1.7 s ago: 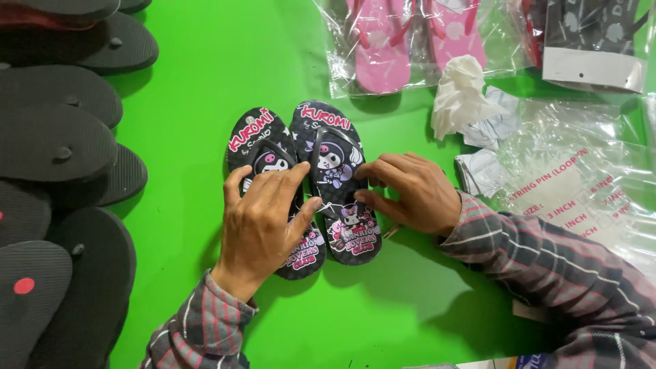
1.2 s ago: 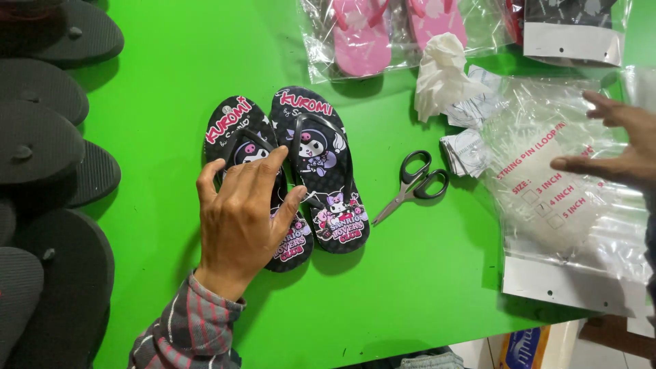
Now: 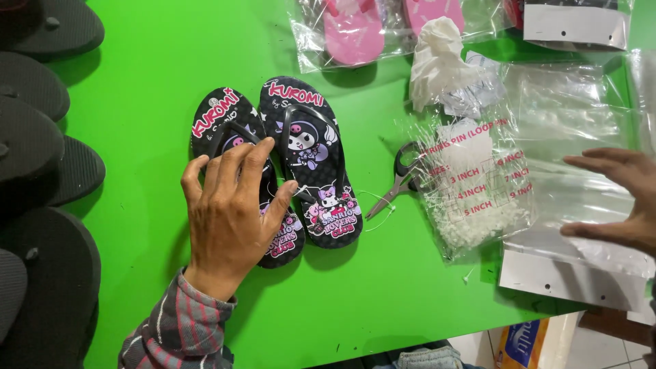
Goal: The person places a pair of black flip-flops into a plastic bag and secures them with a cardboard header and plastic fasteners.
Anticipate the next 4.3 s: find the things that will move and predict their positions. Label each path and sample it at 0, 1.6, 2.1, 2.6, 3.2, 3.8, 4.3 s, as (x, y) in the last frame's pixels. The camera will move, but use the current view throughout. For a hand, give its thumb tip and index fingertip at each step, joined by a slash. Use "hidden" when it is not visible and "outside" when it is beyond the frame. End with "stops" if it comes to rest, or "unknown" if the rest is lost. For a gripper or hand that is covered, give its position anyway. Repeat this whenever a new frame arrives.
clear plastic bag with white cardboard header: (569, 184) (569, 184) (569, 184) (428, 45) (224, 95) (229, 94) (225, 88)
left hand: (293, 181)/(270, 142) (296, 181)/(276, 157) (298, 191)/(277, 168) (290, 182)/(252, 127) (249, 169)/(234, 129) (277, 177)/(266, 146) (229, 165)/(179, 137)

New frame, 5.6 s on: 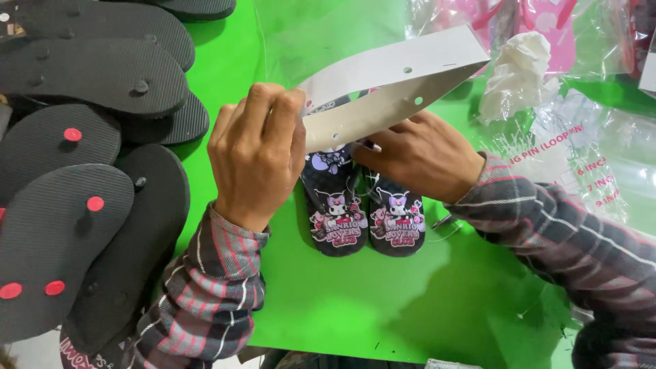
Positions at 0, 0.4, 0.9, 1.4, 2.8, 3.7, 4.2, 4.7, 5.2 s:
pair of black Kuromi flip-flops: (354, 174) (374, 232) (442, 212) (435, 179) (364, 168) (348, 142) (341, 133) (333, 128) (324, 120)
clear plastic bag with white cardboard header: (354, 62) (342, 63) (324, 70) (317, 74) (309, 82) (313, 82) (317, 83) (316, 87) (314, 88)
left hand: (293, 102)/(302, 102) (300, 107)/(310, 107) (308, 131)/(319, 119) (312, 129)/(320, 122) (340, 140)/(344, 151) (349, 142)/(351, 152) (347, 141)/(349, 156) (353, 149)/(356, 165) (361, 153)/(363, 168)
right hand: (369, 150)/(355, 149) (394, 227)/(389, 213) (445, 212)/(444, 196) (442, 156)/(452, 154) (388, 264)/(365, 207) (421, 234)/(395, 168) (417, 226)/(407, 160) (401, 222)/(400, 169) (387, 212)/(391, 175)

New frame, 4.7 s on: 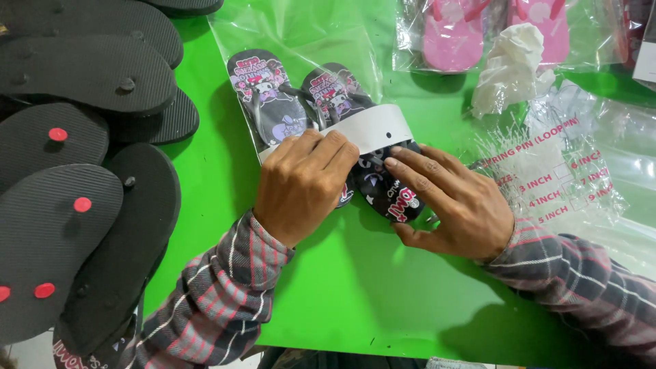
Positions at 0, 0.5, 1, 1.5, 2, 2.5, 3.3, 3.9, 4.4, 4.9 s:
pair of black Kuromi flip-flops: (323, 123) (314, 115) (314, 117) (315, 105) (316, 98) (318, 92) (315, 85) (322, 78) stops
clear plastic bag with white cardboard header: (305, 82) (304, 82) (302, 85) (309, 93) (313, 93) (318, 96) (317, 90) (323, 84) stops
left hand: (343, 144)/(346, 161) (350, 148)/(352, 163) (356, 143)/(349, 164) (367, 158)/(365, 179) (371, 163)/(371, 179) (382, 172)/(378, 190) (373, 168)/(374, 181) (368, 167)/(377, 167) (365, 159)/(374, 154) (370, 158)/(371, 148)
right hand: (393, 218)/(390, 163) (379, 207)/(382, 169) (391, 191)/(392, 168) (400, 166)/(406, 186) (371, 200)/(385, 195) (373, 181)/(368, 171) (371, 167)/(349, 140) (362, 153)/(350, 131) (347, 129)/(353, 121) (366, 146)/(354, 120)

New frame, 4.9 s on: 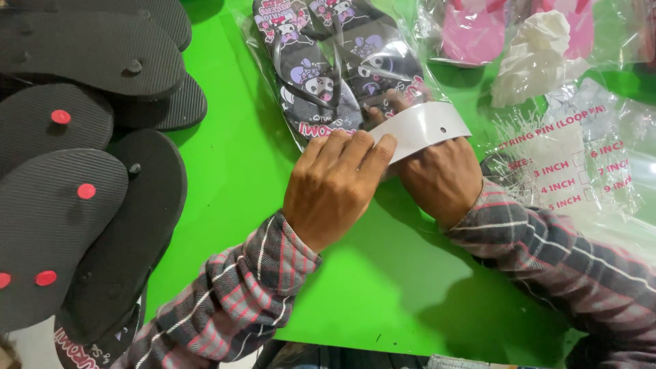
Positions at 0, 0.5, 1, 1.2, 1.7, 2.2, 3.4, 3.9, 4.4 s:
pair of black Kuromi flip-flops: (340, 64) (328, 68) stops
clear plastic bag with white cardboard header: (340, 72) (331, 72) (327, 70) (326, 72) (322, 71) (326, 68) (318, 74) (322, 80) (322, 77)
left hand: (386, 150)/(388, 140) (388, 150)/(386, 151) (383, 156)/(389, 157) (381, 152)/(379, 164) (346, 164)/(354, 155) (346, 163)/(351, 130) (350, 169)/(373, 140) (371, 166)/(377, 146) (367, 173)/(376, 146)
right hand: (379, 138)/(368, 111) (381, 145)/(363, 121) (364, 166)/(345, 140) (380, 174)/(385, 169) (443, 180)/(429, 166) (400, 235)/(381, 192) (410, 178)/(386, 148) (521, 140)/(519, 109) outside/(655, 130)

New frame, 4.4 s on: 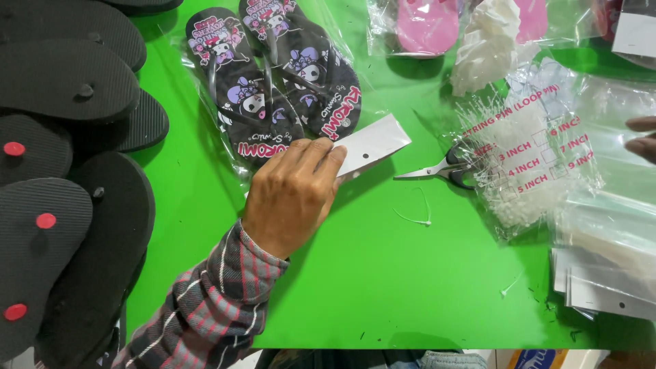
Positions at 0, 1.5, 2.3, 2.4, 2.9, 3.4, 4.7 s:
small white paper label: hidden (595, 32) (347, 139) (335, 126) (304, 111) (293, 118) (243, 102)
left hand: (337, 176)/(341, 149) (328, 159)/(331, 158) (337, 142)/(335, 151) (343, 147)/(338, 155) (349, 153)/(344, 154) (340, 151)/(347, 152) (354, 157)/(351, 161)
right hand: (622, 120)/(617, 105) (621, 15)/(621, 12) (382, 206)/(369, 164) (368, 191)/(364, 163) (341, 168)/(344, 165) (322, 162)/(318, 146) (299, 153)/(279, 127)

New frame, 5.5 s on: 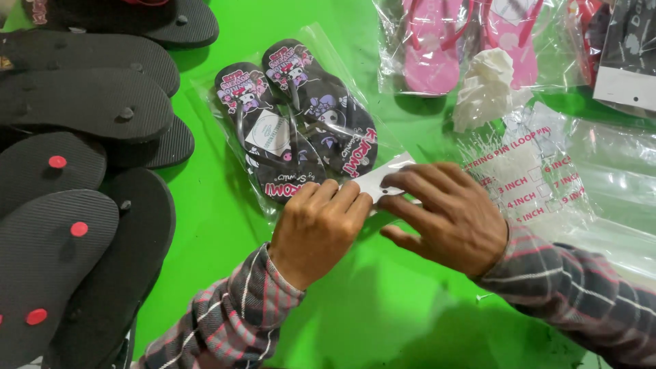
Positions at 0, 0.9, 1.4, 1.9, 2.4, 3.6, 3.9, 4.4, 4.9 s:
pair of black Kuromi flip-flops: (297, 121) (297, 121) (347, 166) (357, 168) (395, 199) (353, 227) (346, 233) (342, 233) (341, 229)
clear plastic bag with white cardboard header: (302, 128) (325, 156) (373, 181) (411, 164) (414, 174) (351, 205) (342, 212) (339, 211) (337, 208)
small white paper label: (269, 133) (269, 133) (307, 177) (330, 214) (407, 243) (394, 254) (388, 257) (385, 254) (387, 246)
left hand: (359, 194)/(355, 210) (348, 238)/(353, 230) (363, 255)/(370, 238) (415, 302)/(412, 275) (292, 161)/(280, 99) (268, 139)/(282, 147) (271, 137)/(280, 123) (270, 135)/(276, 125) (248, 118)/(264, 126)
right hand: (374, 232)/(380, 204) (385, 204)/(376, 189) (430, 210)/(411, 192) (452, 131)/(458, 112) (521, 148)/(451, 93) (427, 101)/(416, 102) (421, 108)/(408, 106) (417, 120)/(416, 139) (406, 116)/(393, 144)

